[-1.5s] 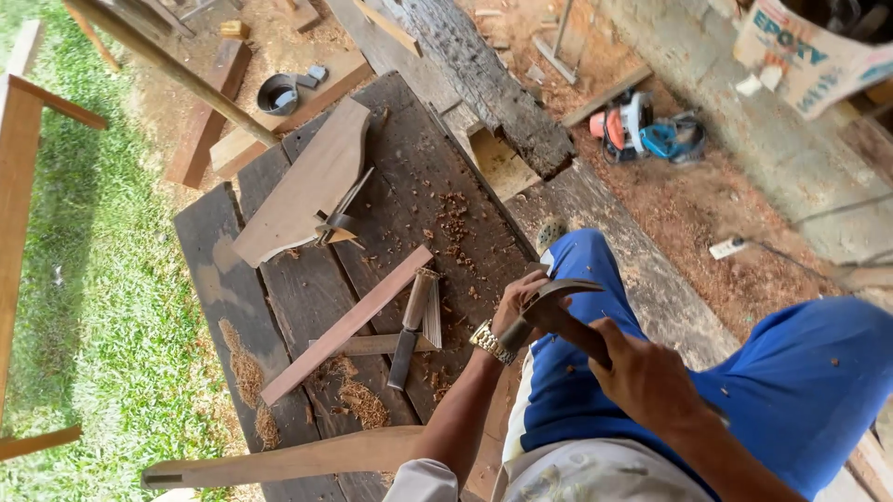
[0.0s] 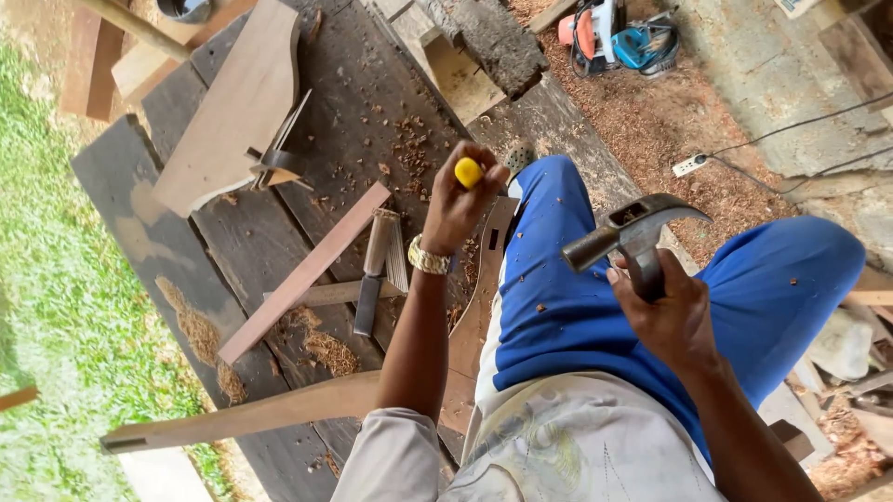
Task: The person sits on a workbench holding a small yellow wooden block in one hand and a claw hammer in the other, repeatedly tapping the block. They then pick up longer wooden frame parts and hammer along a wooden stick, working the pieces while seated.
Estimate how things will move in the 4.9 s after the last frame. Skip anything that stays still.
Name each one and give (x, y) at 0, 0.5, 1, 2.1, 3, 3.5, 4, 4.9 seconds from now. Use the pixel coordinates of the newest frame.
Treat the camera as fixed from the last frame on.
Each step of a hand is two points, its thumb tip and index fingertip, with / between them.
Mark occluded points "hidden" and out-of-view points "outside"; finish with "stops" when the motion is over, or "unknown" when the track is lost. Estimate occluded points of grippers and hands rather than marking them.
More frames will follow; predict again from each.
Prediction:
claw hammer: (639, 251) (625, 262) (514, 234) (593, 256) (682, 263) (671, 272) (668, 274) (557, 223)
yellow-handled chisel: (469, 174) (468, 224) (486, 237) (528, 188) (518, 132) (503, 173) (511, 188) hidden
left hand: (502, 170)/(491, 170) (503, 209)/(489, 219) (514, 223)/(506, 210) (544, 172)/(531, 179) (537, 107)/(540, 111) (539, 172)/(522, 179) (549, 192)/(524, 196) (538, 230)/(541, 215)
right hand: (614, 275)/(632, 264) (597, 280)/(619, 268) (540, 259)/(547, 234) (594, 281)/(610, 266) (649, 281)/(666, 274) (639, 286)/(658, 281) (638, 286)/(663, 289) (580, 257)/(591, 229)

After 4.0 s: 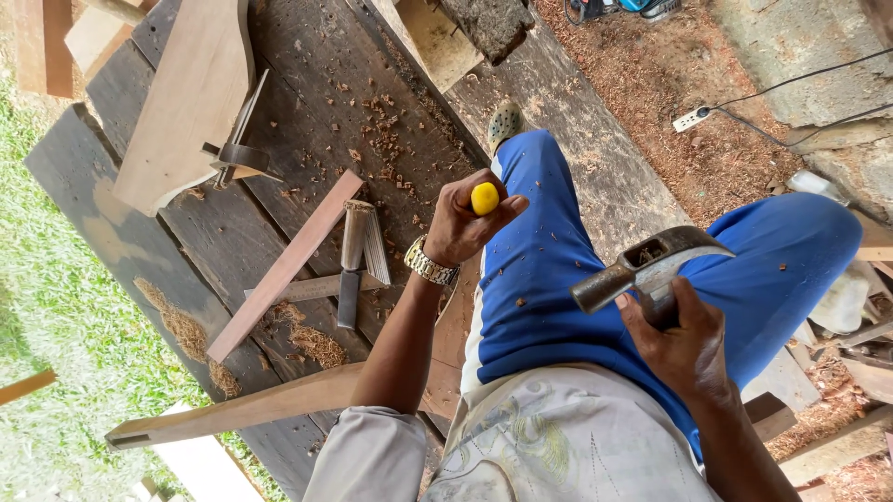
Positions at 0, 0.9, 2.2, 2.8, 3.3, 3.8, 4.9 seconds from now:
claw hammer: (656, 286) (537, 233) (496, 214) (626, 223) (654, 251) (692, 238) (702, 250)
yellow-handled chisel: (484, 199) hidden (422, 171) (492, 175) (504, 137) (494, 125) (491, 129)
left hand: (524, 204)/(499, 206) (518, 237)/(520, 220) (431, 196)/(429, 164) (508, 181)/(506, 180) (521, 118)/(524, 119) (506, 110)/(514, 121) (507, 117)/(512, 123)
right hand: (623, 298)/(649, 301) (561, 269)/(573, 239) (539, 270)/(549, 233) (611, 256)/(638, 240) (637, 264)/(668, 249) (648, 257)/(673, 242) (655, 269)/(681, 254)

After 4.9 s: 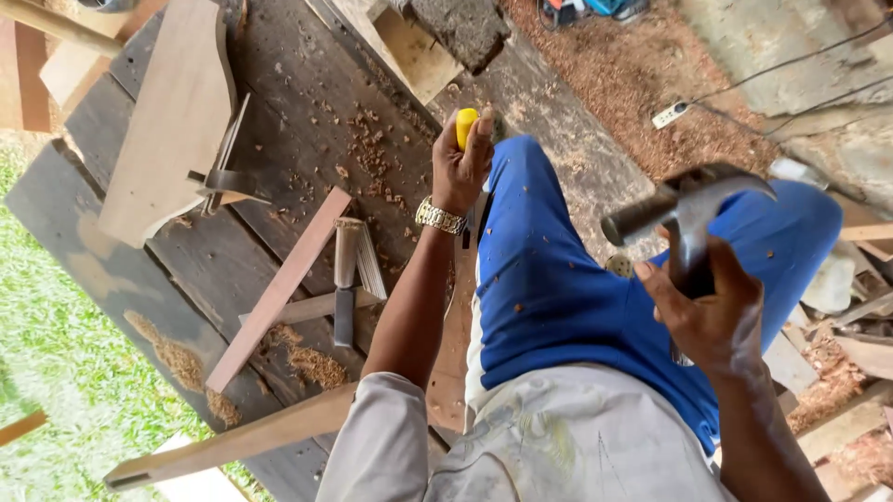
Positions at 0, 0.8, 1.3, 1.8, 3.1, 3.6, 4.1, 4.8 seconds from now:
claw hammer: (689, 243) (526, 162) (527, 175) (577, 132) (528, 142) (559, 123) (546, 122) (557, 118)
yellow-handled chisel: (466, 135) (483, 162) (484, 180) (488, 158) (488, 145) (483, 143) (484, 139) (478, 119)
left hand: (481, 122)/(487, 128) (510, 154)/(499, 154) (515, 163)/(510, 146) (523, 147)/(510, 141) (514, 143)/(501, 142) (509, 133)/(495, 132) (509, 137)/(498, 139) (498, 114)/(488, 105)
right hand: (644, 266)/(669, 248) (536, 200)/(550, 138) (557, 216)/(546, 149) (573, 186)/(589, 115) (559, 171)/(561, 116) (572, 167)/(569, 109) (570, 162)/(560, 101) (562, 161)/(562, 92)

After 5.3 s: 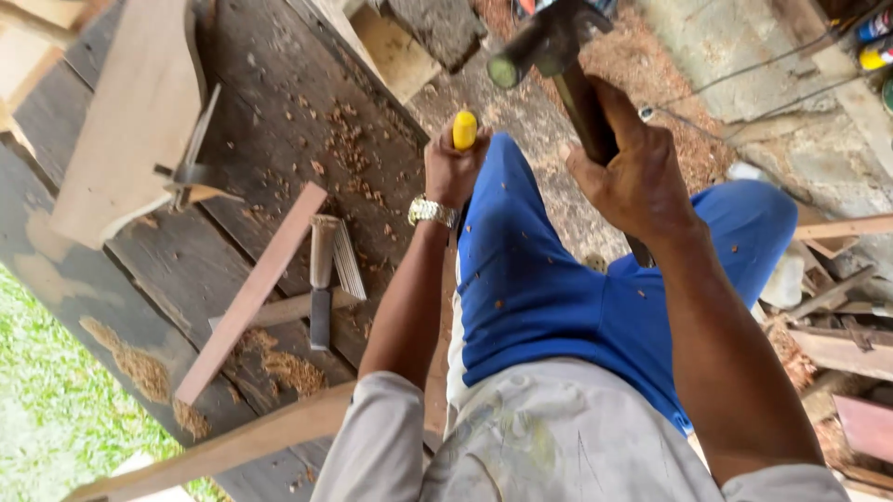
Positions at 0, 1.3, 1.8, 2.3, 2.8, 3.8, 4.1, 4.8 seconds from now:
claw hammer: (582, 106) (538, 106) (518, 123) (507, 136) (555, 76) (569, 109) (599, 146) (567, 386)
yellow-handled chisel: (465, 134) (464, 128) (462, 130) (464, 148) (459, 124) (435, 131) (401, 179) (459, 362)
left hand: (487, 131)/(474, 124) (488, 123)/(477, 129) (484, 125)/(472, 130) (486, 145)/(479, 144) (481, 119)/(471, 118) (443, 109)/(456, 127) (423, 169)/(428, 164) (485, 337)/(486, 314)
right hand: (569, 150)/(582, 82) (553, 143)/(545, 85) (544, 154)/(532, 106) (537, 174)/(519, 119) (559, 117)/(553, 53) (552, 144)/(567, 77) (571, 188)/(598, 149) (554, 362)/(584, 361)

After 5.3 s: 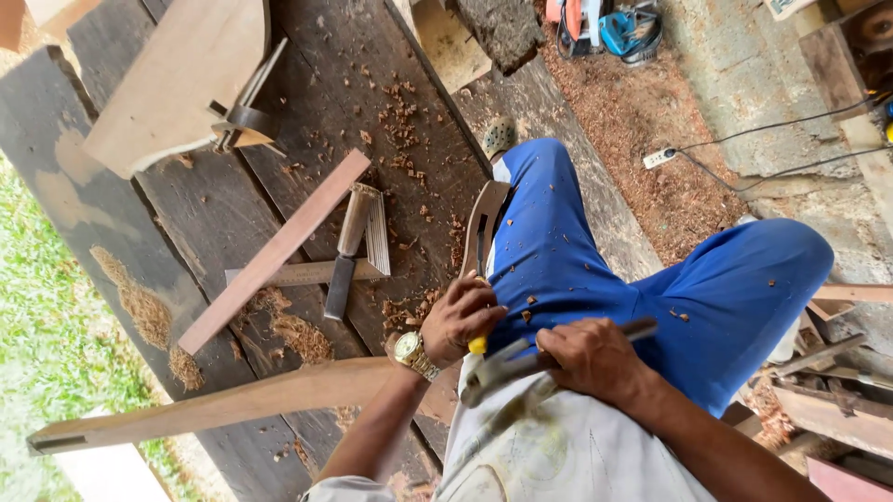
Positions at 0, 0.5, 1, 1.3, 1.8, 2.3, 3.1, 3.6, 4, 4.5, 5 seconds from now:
claw hammer: (530, 364) (577, 336) (628, 295) (573, 272) (434, 298) (611, 214) (736, 243) (721, 245) (718, 222) (741, 58) (685, 90)
yellow-handled chisel: (477, 342) (446, 275) (549, 308) (529, 285) (418, 338) (446, 304) stops
straight pinkish wooden stick: (275, 251) (275, 251) (275, 251) (282, 263) (251, 283) (253, 175) (363, 179) (363, 182) (416, 145) (457, 128) (478, 139)
left hand: (492, 328)/(506, 307) (489, 296)/(491, 283) (561, 330)/(567, 271) (283, 288)/(267, 251) (250, 299)/(233, 284) (316, 247)/(337, 218) (433, 178)/(431, 164) (436, 184)/(429, 173) (485, 170)/(475, 157) (510, 163)/(505, 163) (523, 169)/(514, 167)
right hand: (540, 356)/(553, 350) (561, 339)/(580, 349) (600, 324)/(614, 306) (567, 297)/(580, 277) (429, 295)/(431, 298) (600, 228)/(618, 208) (692, 249)/(705, 247) (682, 251)/(694, 247) (681, 239)/(716, 223) (746, 126)/(842, 16) (706, 157)/(728, 23)

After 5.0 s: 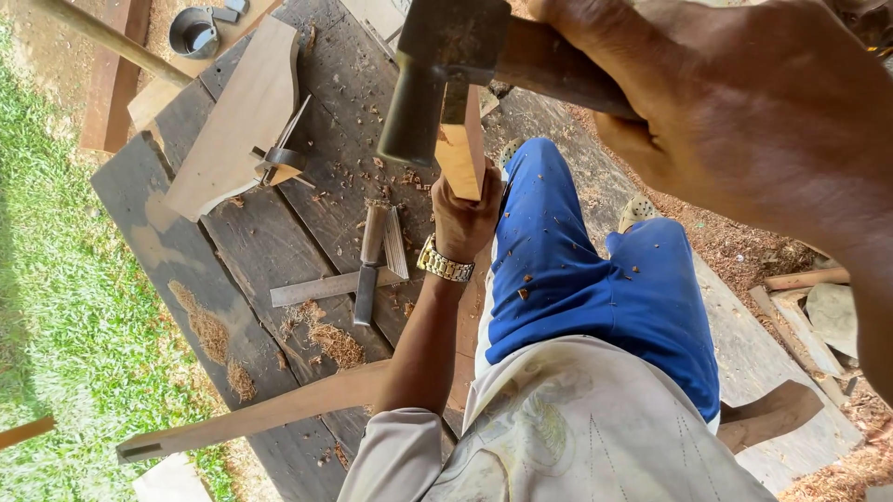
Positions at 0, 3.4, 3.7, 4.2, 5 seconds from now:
claw hammer: (544, 63) (684, 75) (682, 40) (645, 106) (628, 50)
straight pinkish wooden stick: (463, 153) (504, 166) (535, 163) (547, 187) (545, 180)
left hand: (497, 170)/(490, 170) (577, 170)/(550, 133) (568, 164)/(549, 137) (560, 164)/(553, 164) (569, 155)/(547, 147)
right hand: (589, 117)/(545, 6) (790, 130)/(802, 115) (718, 144)/(723, 108) (708, 146)/(708, 80) (725, 163)/(736, 118)

